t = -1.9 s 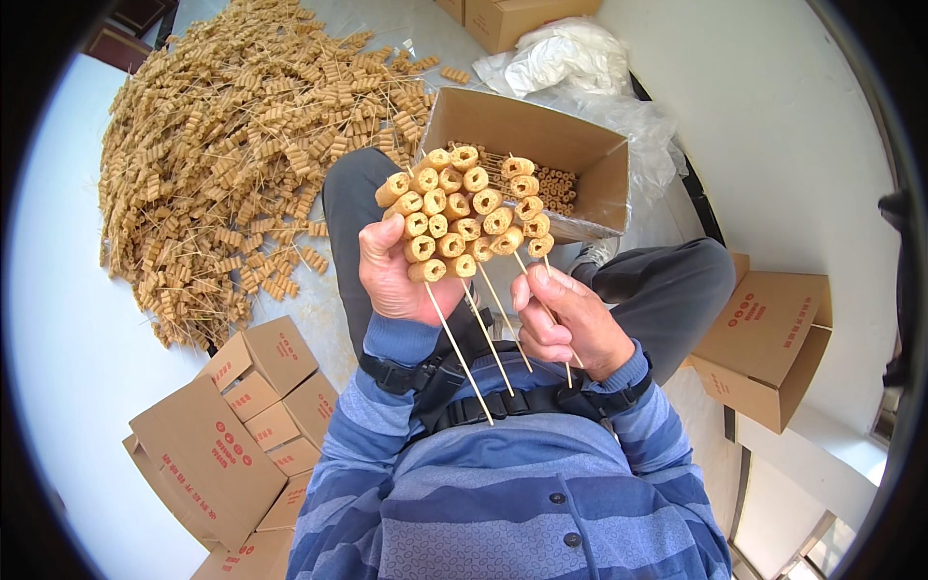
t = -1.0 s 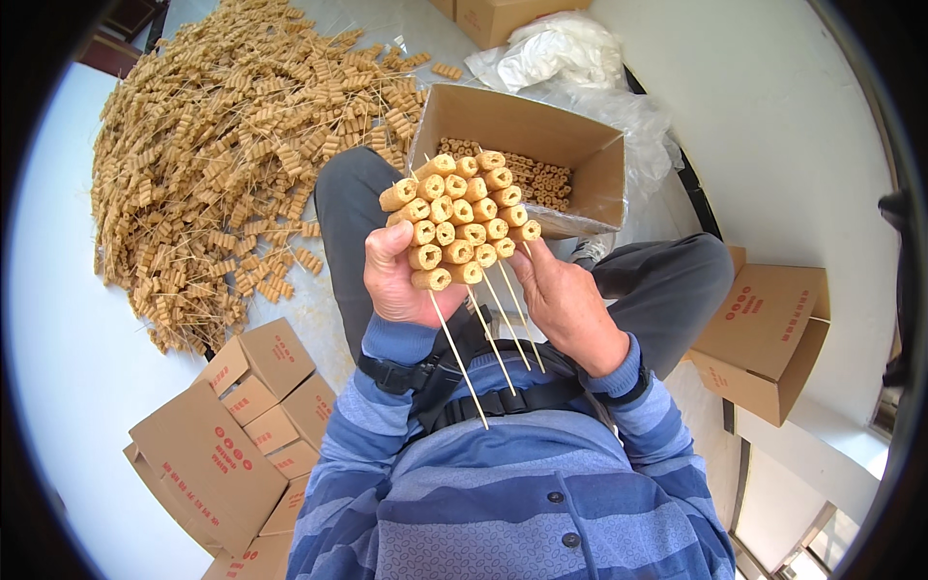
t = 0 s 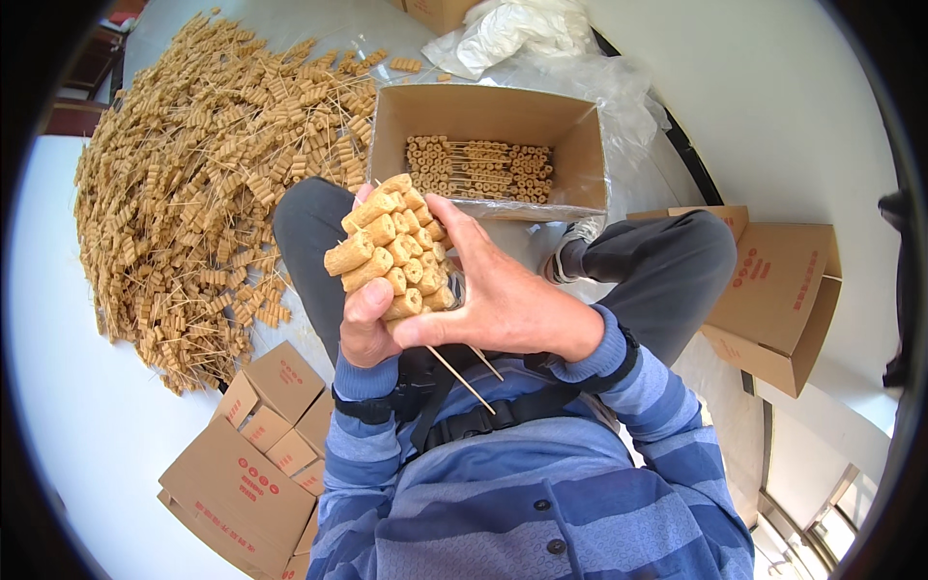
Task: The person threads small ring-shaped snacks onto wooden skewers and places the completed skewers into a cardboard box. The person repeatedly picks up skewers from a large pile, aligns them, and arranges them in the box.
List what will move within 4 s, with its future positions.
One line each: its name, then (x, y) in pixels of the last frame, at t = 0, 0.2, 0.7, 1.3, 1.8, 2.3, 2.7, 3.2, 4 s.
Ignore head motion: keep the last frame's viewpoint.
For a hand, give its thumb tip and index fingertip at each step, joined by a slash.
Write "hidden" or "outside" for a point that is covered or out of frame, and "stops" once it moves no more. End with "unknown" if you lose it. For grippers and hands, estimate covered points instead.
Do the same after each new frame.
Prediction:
bundle of ring snack skewers: (392, 249) (415, 230) (512, 110) (525, 181) stops
left hand: (371, 285)/(374, 192) (404, 261)/(420, 200) (542, 131)/(507, 69) (523, 213)/(541, 177) (532, 221)/(535, 179) (537, 221)/(548, 183) (388, 71)/(379, 45) (334, 220)/(332, 221) (333, 102)/(311, 120)
right hand: (412, 334)/(442, 196) (430, 293)/(459, 193) (617, 145)/(612, 120) (686, 127)/(678, 132) (676, 151)/(667, 135) (653, 157)/(645, 141) (600, 138)/(590, 135) (521, 168)/(515, 171) (524, 244)/(506, 216)

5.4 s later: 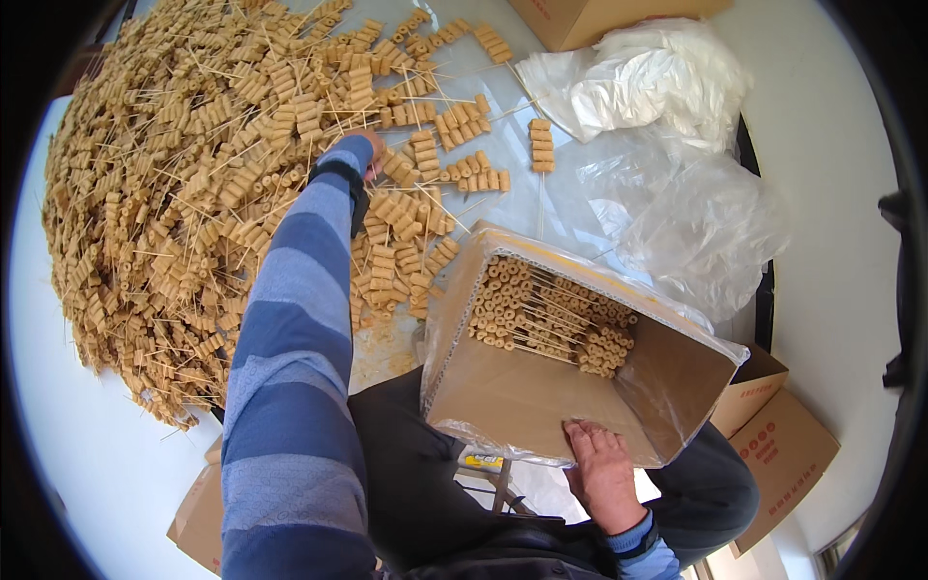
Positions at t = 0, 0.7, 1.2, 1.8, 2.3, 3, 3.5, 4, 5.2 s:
bundle of ring snack skewers: hidden (298, 133) (323, 133) (273, 208) (172, 367) outside outside (555, 557) (672, 469)
left hand: (379, 138)/(376, 164) (316, 154)/(324, 186) (342, 141)/(341, 166) (287, 223)/(293, 226) (197, 396)/(199, 385) outside outside outside/(539, 563) (148, 336)/(166, 315)
right hand: (571, 470)/(572, 426) (577, 456)/(572, 422) (575, 460)/(573, 424) (563, 450)/(567, 423) (560, 500)/(564, 473) outside outside (531, 576)/(507, 550) (622, 504)/(594, 494)

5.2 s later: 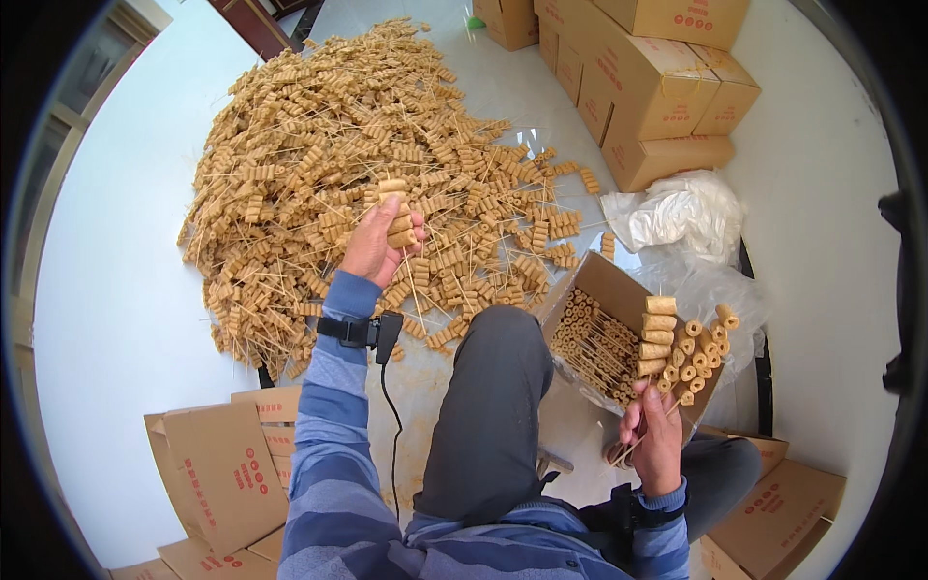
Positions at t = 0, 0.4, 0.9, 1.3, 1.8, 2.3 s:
bundle of ring snack skewers: (682, 348) (658, 394) (647, 429) (639, 438) (622, 446) (597, 438)
single ring snack skewer: (397, 215) (557, 402) (580, 433) (547, 435) (564, 459) (534, 443)
left hand: (394, 207)/(407, 210) (536, 387)/(569, 348) (567, 427)/(605, 392) (536, 431)/(580, 389) (550, 457)/(604, 416) (516, 447)/(569, 385)
right hand: (656, 386)/(636, 388) (621, 443)/(597, 431) (609, 479)/(578, 466) (623, 478)/(581, 467) (606, 489)/(563, 493) (611, 484)/(572, 480)

